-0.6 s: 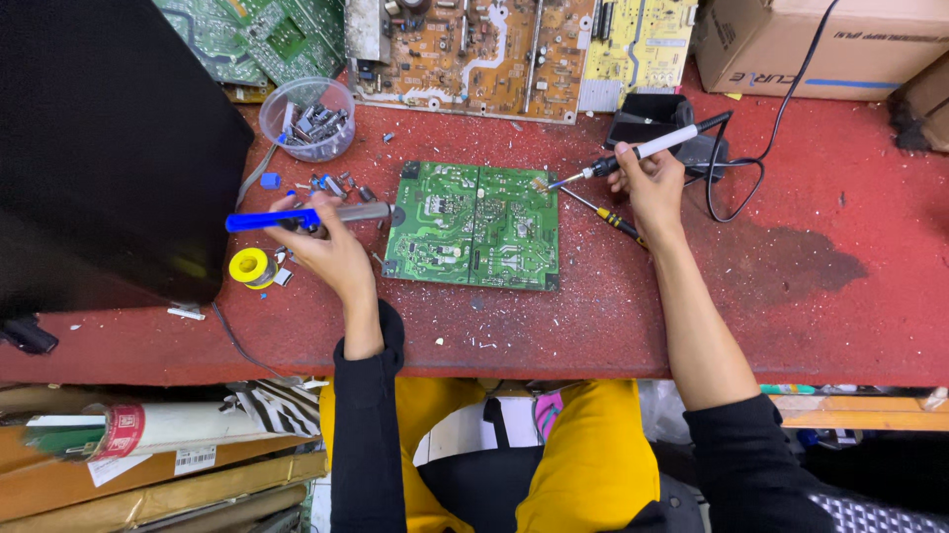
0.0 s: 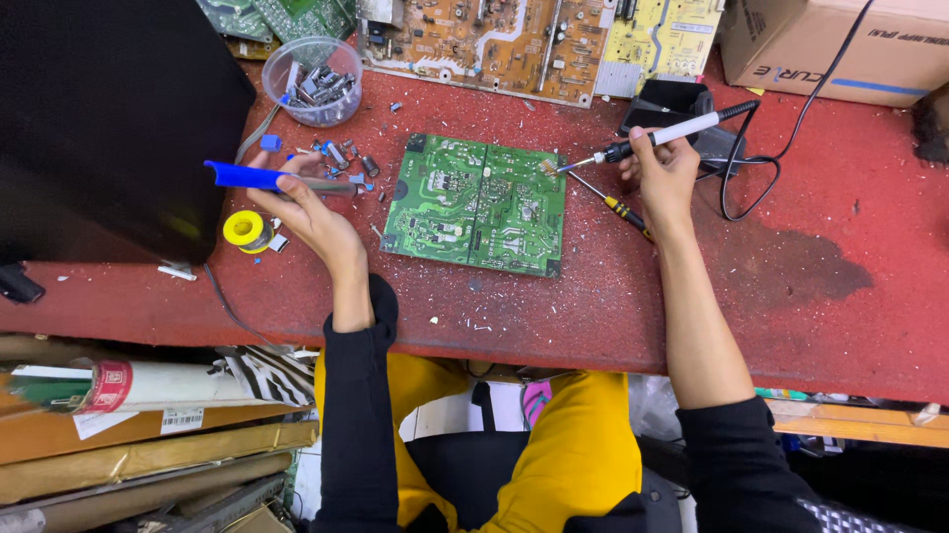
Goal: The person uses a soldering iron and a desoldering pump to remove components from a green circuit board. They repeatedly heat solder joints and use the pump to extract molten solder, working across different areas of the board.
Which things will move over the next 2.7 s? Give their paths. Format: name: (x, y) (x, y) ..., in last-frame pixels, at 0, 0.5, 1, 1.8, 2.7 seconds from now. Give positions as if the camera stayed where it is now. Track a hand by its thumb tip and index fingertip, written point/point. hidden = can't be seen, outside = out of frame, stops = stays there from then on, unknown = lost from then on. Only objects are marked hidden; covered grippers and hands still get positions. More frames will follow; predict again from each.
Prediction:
blue and silver desoldering pump: (292, 181) (316, 154) (394, 52) (489, 106) (493, 110)
left hand: (279, 178)/(259, 155) (298, 146)/(285, 139) (387, 43)/(409, 45) (492, 106)/(493, 87) (502, 113)/(501, 94)

